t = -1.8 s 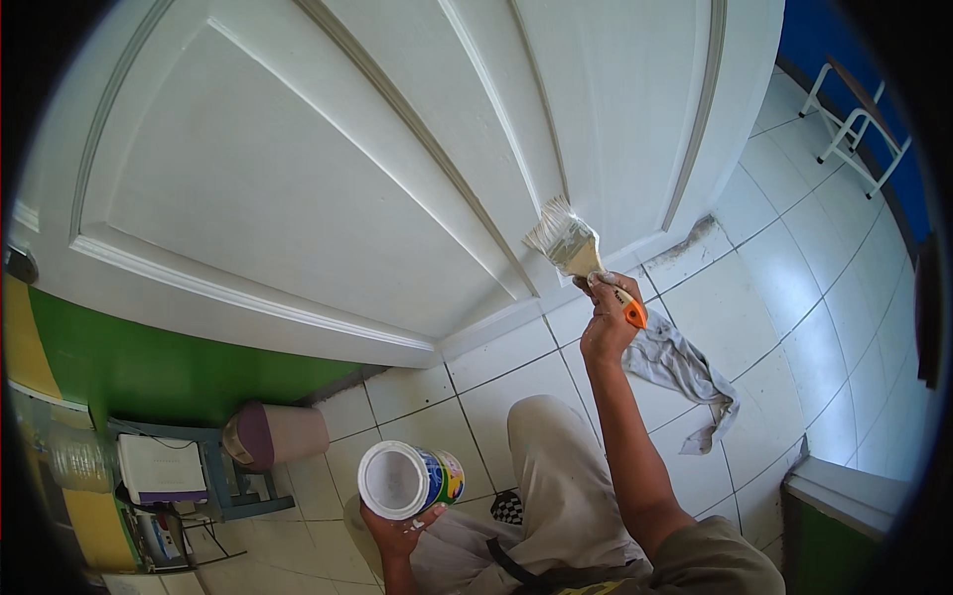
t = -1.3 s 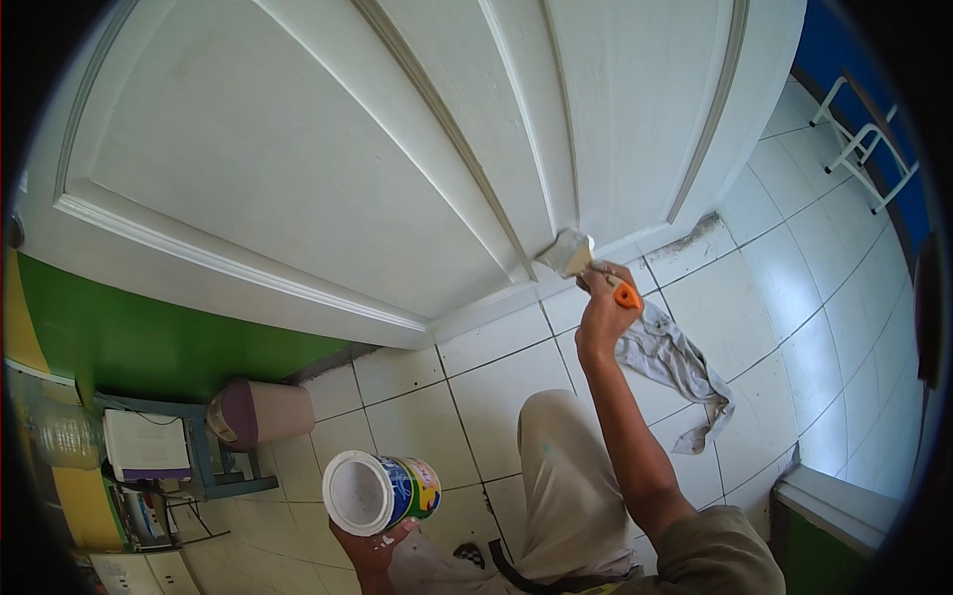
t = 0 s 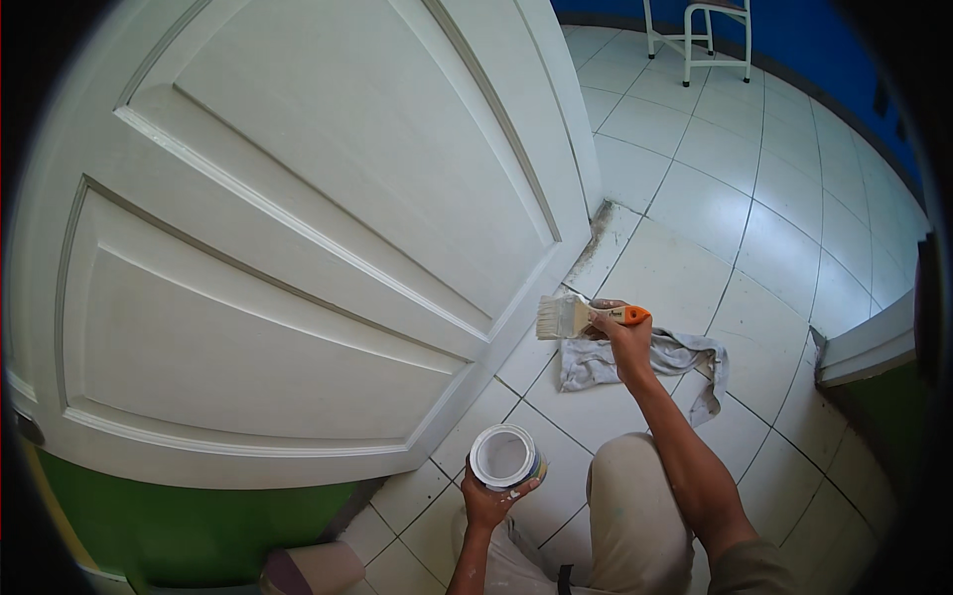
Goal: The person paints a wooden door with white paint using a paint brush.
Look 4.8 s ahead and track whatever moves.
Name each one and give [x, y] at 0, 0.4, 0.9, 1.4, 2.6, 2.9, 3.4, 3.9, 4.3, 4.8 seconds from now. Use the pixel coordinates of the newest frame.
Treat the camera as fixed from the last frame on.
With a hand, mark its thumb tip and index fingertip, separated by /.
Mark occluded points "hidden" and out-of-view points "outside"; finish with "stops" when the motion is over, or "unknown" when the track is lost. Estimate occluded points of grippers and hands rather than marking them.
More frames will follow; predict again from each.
paint brush with orange-tipped handle: [587, 317] [592, 359] [511, 555] [460, 544] [491, 508] [487, 487] [500, 470] [475, 428] [432, 407] [421, 389]
small can of white paint: [506, 460] [511, 440] [495, 479] [464, 514] [493, 484] [481, 478] [491, 466] [437, 462] [385, 456] [370, 448]
left hand: [535, 478]/[496, 447] [541, 463]/[499, 428] [522, 496]/[453, 458] [507, 518]/[423, 496] [523, 512]/[467, 463] [514, 501]/[452, 458] [523, 486]/[455, 450] [476, 482]/[412, 448] [429, 479]/[364, 444] [413, 472]/[355, 438]
right hand: [592, 312]/[594, 304] [612, 368]/[611, 342] [530, 562]/[516, 558] [485, 543]/[456, 547] [510, 515]/[490, 511] [492, 490]/[487, 471] [507, 469]/[503, 452] [492, 415]/[492, 398] [452, 398]/[446, 380] [446, 382]/[439, 366]

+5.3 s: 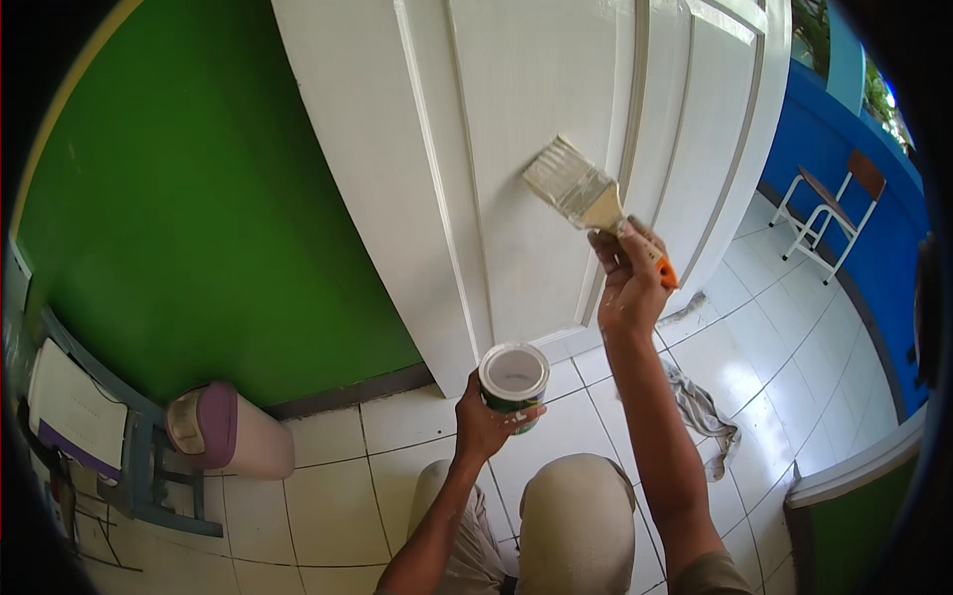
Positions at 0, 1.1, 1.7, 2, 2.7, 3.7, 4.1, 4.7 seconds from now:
paint brush with orange-tipped handle: [600, 210] [596, 343] [619, 281] [607, 327] [551, 361] [520, 328] [535, 288] [529, 211]
small can of white paint: [514, 381] [511, 446] stops
left hand: [543, 408]/[498, 369] [525, 468]/[496, 432] [527, 469]/[496, 435] [524, 466]/[492, 433] [532, 467]/[501, 435] stops
right hand: [628, 230]/[629, 220] [606, 348]/[612, 347] [634, 295]/[637, 291] [616, 328]/[622, 326] [559, 387]/[553, 381] [538, 343]/[530, 343] [540, 325]/[538, 322] [533, 237]/[530, 239]

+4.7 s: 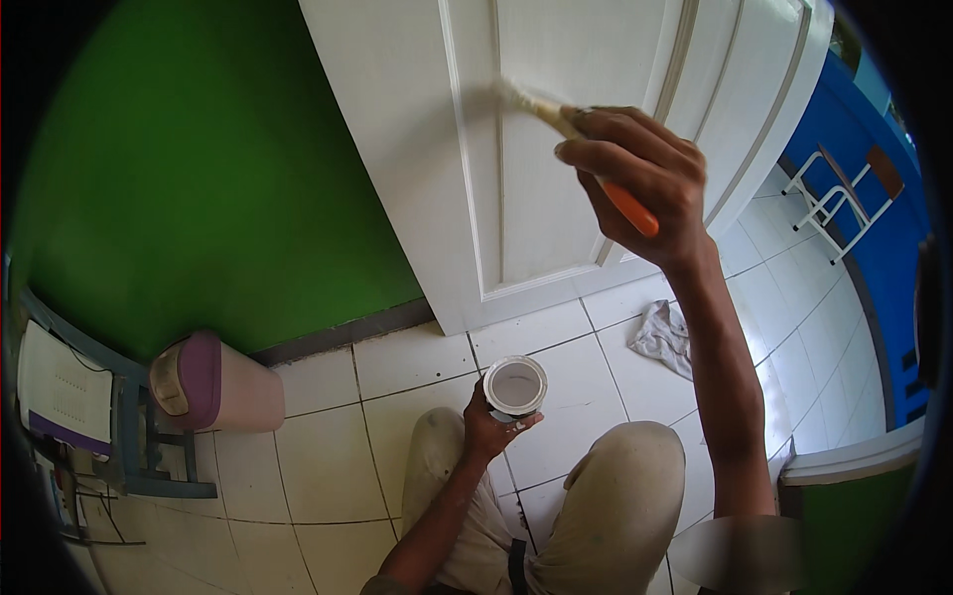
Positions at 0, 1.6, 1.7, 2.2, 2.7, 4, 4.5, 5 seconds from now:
paint brush with orange-tipped handle: [567, 123] [530, 217] [522, 289] [525, 279] [520, 292] [490, 320] [594, 304] [605, 296]
small can of white paint: [515, 388] [515, 388] [511, 388] [505, 387] [493, 388] [457, 385] stops
left hand: [540, 416]/[505, 375] [537, 414]/[502, 375] [537, 414]/[501, 376] [533, 412]/[496, 377] [525, 410]/[486, 378] [488, 398]/[449, 377] [482, 397]/[443, 375] [479, 393]/[437, 371]
right hand: [569, 155]/[567, 155] [542, 257]/[539, 253] [534, 320]/[526, 312] [526, 303]/[521, 295] [525, 314]/[527, 310] [495, 349]/[498, 342] [600, 314]/[606, 312] [613, 309]/[616, 308]

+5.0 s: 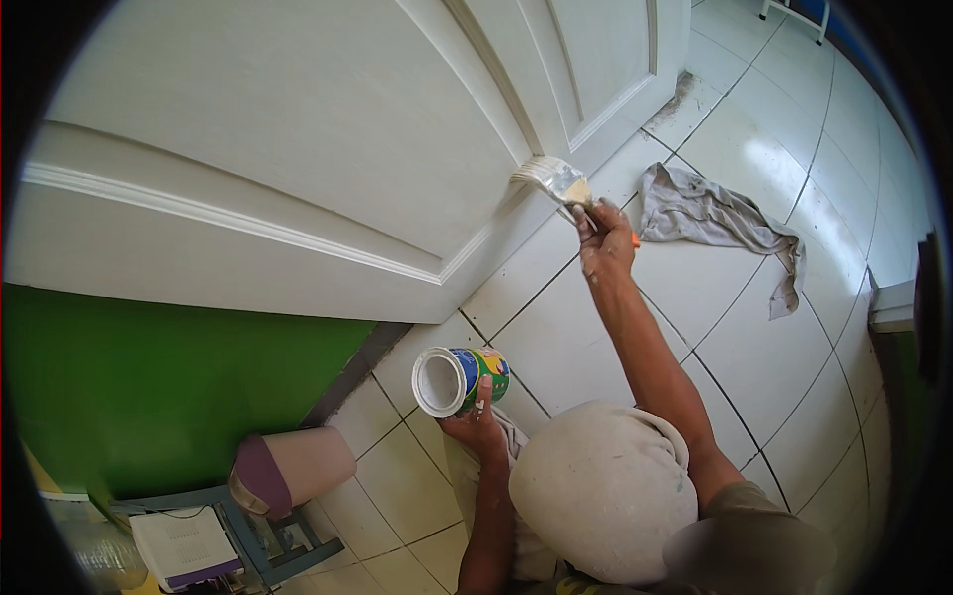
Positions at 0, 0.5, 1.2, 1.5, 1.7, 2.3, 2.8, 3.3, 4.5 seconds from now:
paint brush with orange-tipped handle: [578, 195] [531, 258] [610, 341] [574, 338] [565, 346] [609, 318] [613, 311] [606, 316] [612, 289]
small can of white paint: [457, 381] [467, 369] [560, 322] [554, 324] [552, 324] [555, 318] [564, 316] [566, 317] [543, 309]
left hand: [484, 377]/[435, 373] [498, 368]/[449, 360] [585, 340]/[529, 297] [586, 340]/[534, 305] [584, 341]/[525, 303] [576, 338]/[519, 295] [580, 335]/[527, 295] [585, 339]/[529, 297] [567, 325]/[509, 299]
right hand: [594, 205]/[599, 200] [547, 260]/[553, 251] [625, 361]/[616, 355] [594, 350]/[578, 344] [589, 353]/[567, 347] [617, 326]/[614, 316] [625, 311]/[626, 302] [615, 322]/[617, 313] [633, 293]/[635, 283]

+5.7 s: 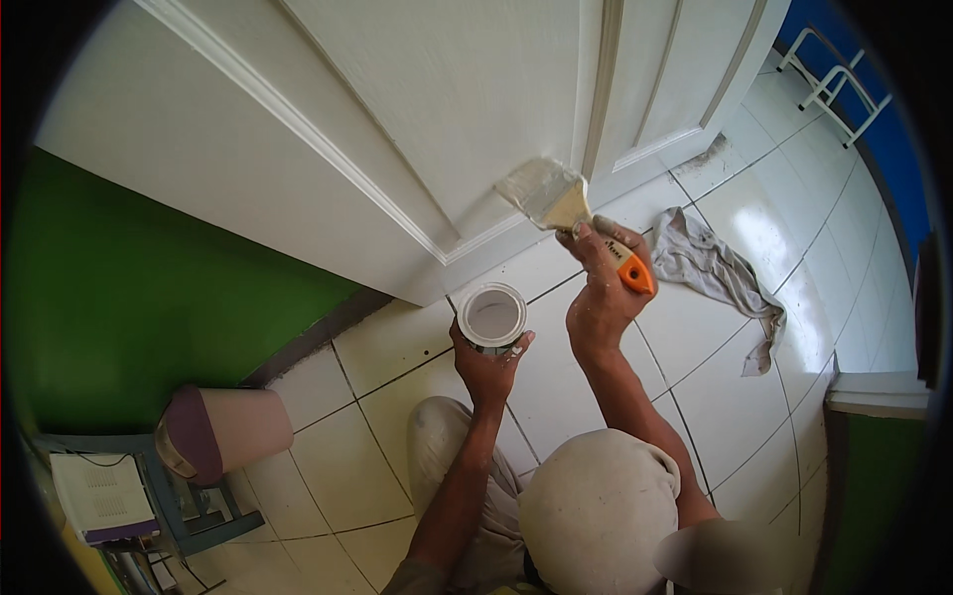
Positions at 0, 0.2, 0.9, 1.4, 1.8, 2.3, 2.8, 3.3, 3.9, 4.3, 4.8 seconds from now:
paint brush with orange-tipped handle: [572, 214] [613, 221] [582, 237] [533, 269] [495, 297] [551, 129] [536, 261] [444, 97] outside outside hidden
small can of white paint: [493, 318] [499, 322] [462, 327] [467, 327] [477, 324] [494, 318] [499, 315] stops
left hand: [530, 335]/[474, 310] [534, 339]/[479, 312] [501, 331]/[441, 326] [506, 335]/[446, 324] [512, 336]/[457, 324] [531, 330]/[478, 314] [535, 328]/[481, 313] [538, 330]/[483, 311] stops
right hand: [589, 228]/[595, 228] [626, 243]/[634, 237] [582, 257]/[592, 253] [536, 287]/[541, 285] [507, 330]/[503, 317] [567, 180]/[565, 173] [558, 295]/[543, 289] [470, 184]/[468, 171] outside [530, 39]/[522, 25] unknown

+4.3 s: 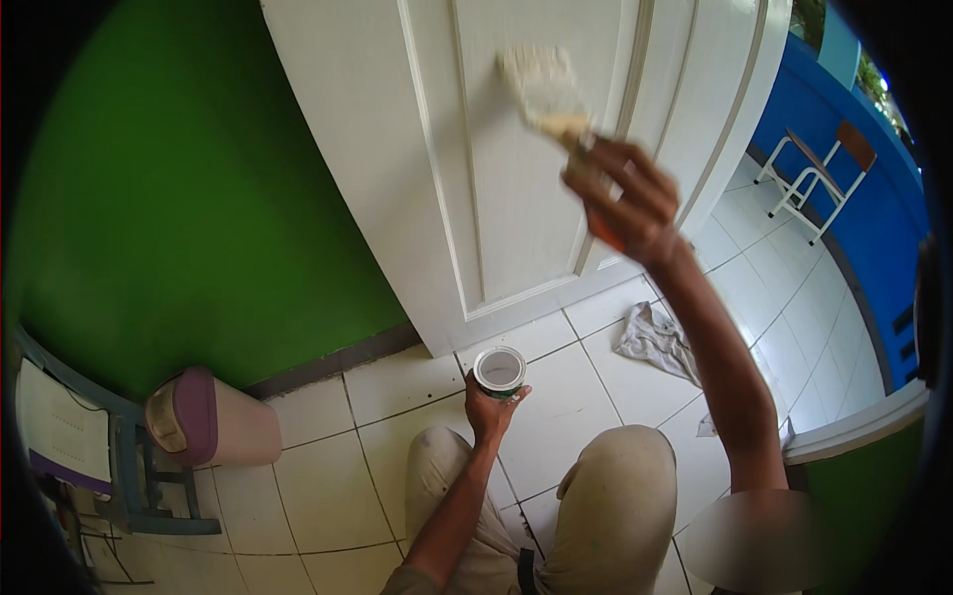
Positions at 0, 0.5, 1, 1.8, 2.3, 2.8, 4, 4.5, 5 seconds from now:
paint brush with orange-tipped handle: [566, 129] [545, 53] [534, 76] [582, 243] [587, 309] [489, 353] [549, 325] [592, 296] [632, 213]
small can of white paint: [500, 372] [502, 373] [506, 371] [503, 375] [459, 379] [405, 384] [431, 377] [447, 377] [456, 375]
left hand: [527, 387]/[484, 369] [528, 390]/[488, 370] [532, 389]/[494, 369] [531, 391]/[489, 370] [488, 383]/[441, 371] [433, 378]/[386, 374] [459, 376]/[409, 366] [478, 379]/[425, 363] [490, 380]/[438, 364]
right hand: [568, 179]/[567, 173] [559, 65]/[550, 59] [544, 128]/[543, 124] [582, 278]/[582, 276] [582, 326]/[587, 324] [495, 370]/[496, 363] [558, 332]/[559, 331] [591, 307]/[594, 303] [634, 224]/[638, 222]

